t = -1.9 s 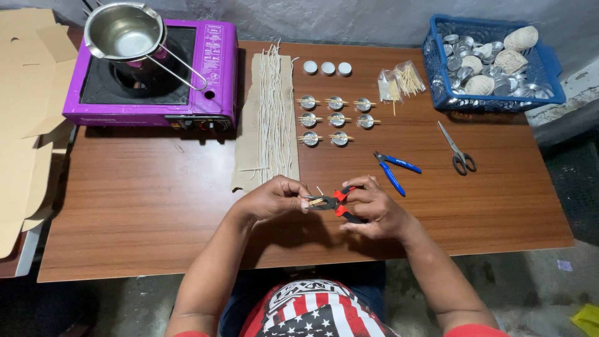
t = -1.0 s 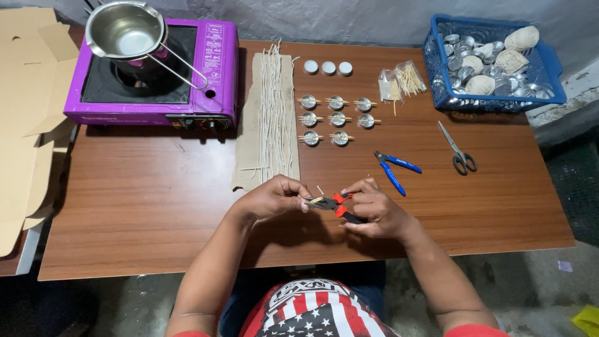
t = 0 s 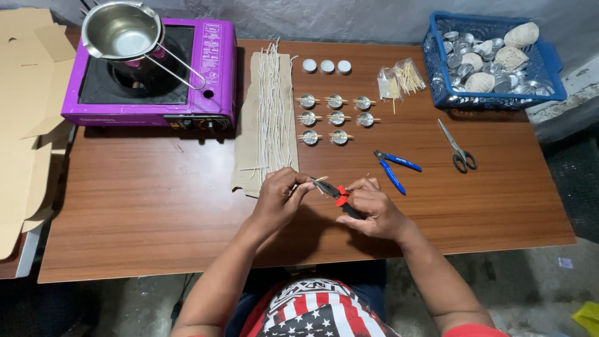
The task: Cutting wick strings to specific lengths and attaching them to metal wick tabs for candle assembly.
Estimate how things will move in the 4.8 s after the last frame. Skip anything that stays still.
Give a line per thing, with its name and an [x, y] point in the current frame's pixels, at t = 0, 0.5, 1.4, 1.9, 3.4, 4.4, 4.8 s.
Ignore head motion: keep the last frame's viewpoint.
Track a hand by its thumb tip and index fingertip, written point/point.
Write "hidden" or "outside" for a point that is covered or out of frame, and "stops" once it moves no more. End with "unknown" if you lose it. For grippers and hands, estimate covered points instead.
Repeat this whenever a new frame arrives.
red and black needle-nose pliers: [341, 197] [340, 194] [340, 192] [402, 145] [426, 134] stops
wooden toothpick wick holder: [316, 180] [315, 178] [313, 177] [303, 170] [322, 169] [333, 165] [325, 171]
short white wick piece: [319, 190] [319, 190] [319, 190] [319, 190] [319, 190] [315, 169] [317, 168]
left hand: [315, 185]/[313, 184] [312, 183]/[310, 182] [310, 180]/[310, 178] [297, 175]/[300, 171] [299, 172]/[300, 165] [310, 172]/[310, 165] [314, 169]/[313, 164]
right hand: [339, 220]/[355, 217] [337, 221]/[354, 214] [340, 223]/[351, 214] [394, 159]/[409, 170] [329, 169]/[327, 167] [341, 168]/[338, 165] [332, 176]/[329, 171]

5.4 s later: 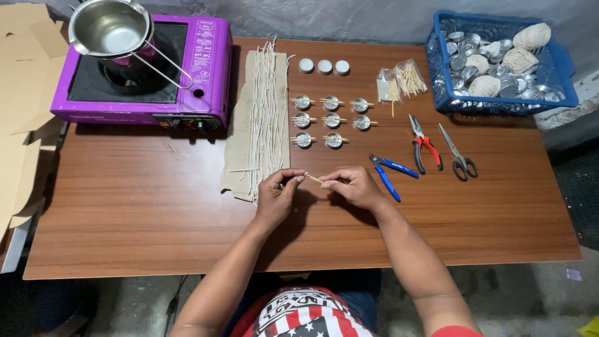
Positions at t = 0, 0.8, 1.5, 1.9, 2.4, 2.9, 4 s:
wooden toothpick wick holder: [316, 180] [319, 192] [319, 191] [317, 195] [316, 198] [317, 200] [316, 188]
short white wick piece: [306, 175] [312, 187] [312, 186] [313, 194] [314, 198] [315, 200] [314, 188]
left hand: [302, 175]/[304, 172] [301, 185]/[308, 190] [297, 196]/[311, 191] [309, 193]/[300, 183] [310, 195]/[294, 186] [312, 197]/[295, 188] [304, 195]/[307, 187]
right hand: [323, 187]/[321, 182] [325, 199]/[323, 194] [326, 196]/[323, 191] [326, 198]/[324, 194] [322, 204]/[319, 198] [322, 205]/[319, 199] [321, 192]/[318, 186]

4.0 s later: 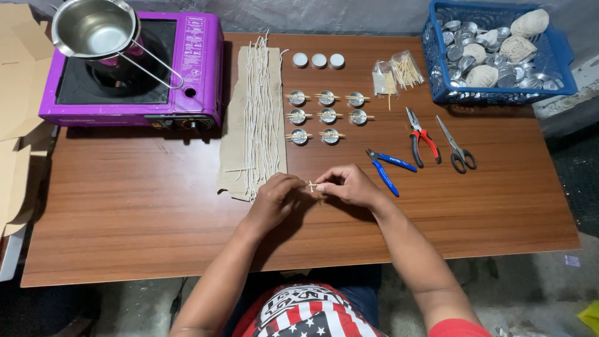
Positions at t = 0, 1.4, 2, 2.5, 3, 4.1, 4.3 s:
wooden toothpick wick holder: [314, 185] [310, 181] [299, 174] [298, 174] [295, 166] stops
short white wick piece: [311, 186] [308, 183] [294, 175] [294, 174] [290, 167] stops
aluminium tealight cup: hidden hidden hidden hidden hidden [411, 94] [371, 130]
left hand: [301, 193]/[304, 185] [297, 184]/[302, 180] [283, 178]/[288, 177] [289, 184]/[286, 172] [278, 175]/[282, 164] stops
right hand: [318, 190]/[316, 183] [319, 185]/[316, 182] [329, 173]/[326, 167] [459, 85]/[456, 83] [464, 70]/[456, 62] [419, 91]/[415, 90] [378, 124]/[374, 126]

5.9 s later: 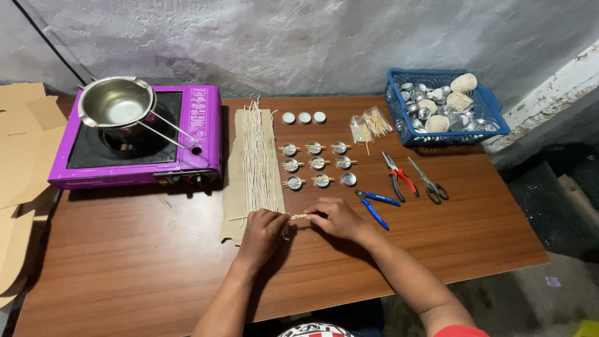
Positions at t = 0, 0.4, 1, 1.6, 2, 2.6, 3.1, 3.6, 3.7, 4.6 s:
wooden toothpick wick holder: [299, 216] [347, 177] stops
short white wick piece: [295, 217] [348, 178] stops
medium-length white wick piece: [239, 218] [239, 218] [239, 218] hidden hidden [248, 217] [249, 216] [238, 214] [240, 211] [288, 223]
left hand: [288, 220]/[289, 218] [280, 217]/[279, 208] [282, 217]/[281, 215] [272, 211]/[270, 210] [266, 208]/[264, 206] [246, 224]/[248, 216] [244, 220]/[244, 217] [239, 217]/[237, 210] [238, 216]/[239, 212] [284, 229]/[284, 226]
right hand: [307, 217]/[305, 213] [356, 178]/[354, 175] [360, 180]/[357, 174] [350, 187]/[352, 169] [348, 187]/[351, 171] [370, 201]/[369, 189] [375, 217]/[374, 208] [412, 193]/[414, 188] [420, 188]/[419, 185] [425, 198]/[431, 182]

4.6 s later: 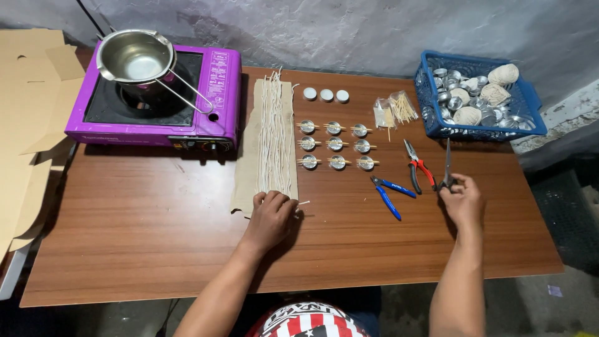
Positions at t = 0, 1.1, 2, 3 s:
black-handled scissors: [447, 174] [324, 234] stops
medium-length white wick piece: [300, 203] [312, 209] stops
left hand: [295, 208]/[296, 205] [300, 213]/[305, 210] [308, 215]/[309, 214] [312, 218]/[317, 209]
right hand: [444, 193]/[453, 178] [319, 249]/[321, 244] [317, 247]/[320, 245] [320, 245]/[323, 244]

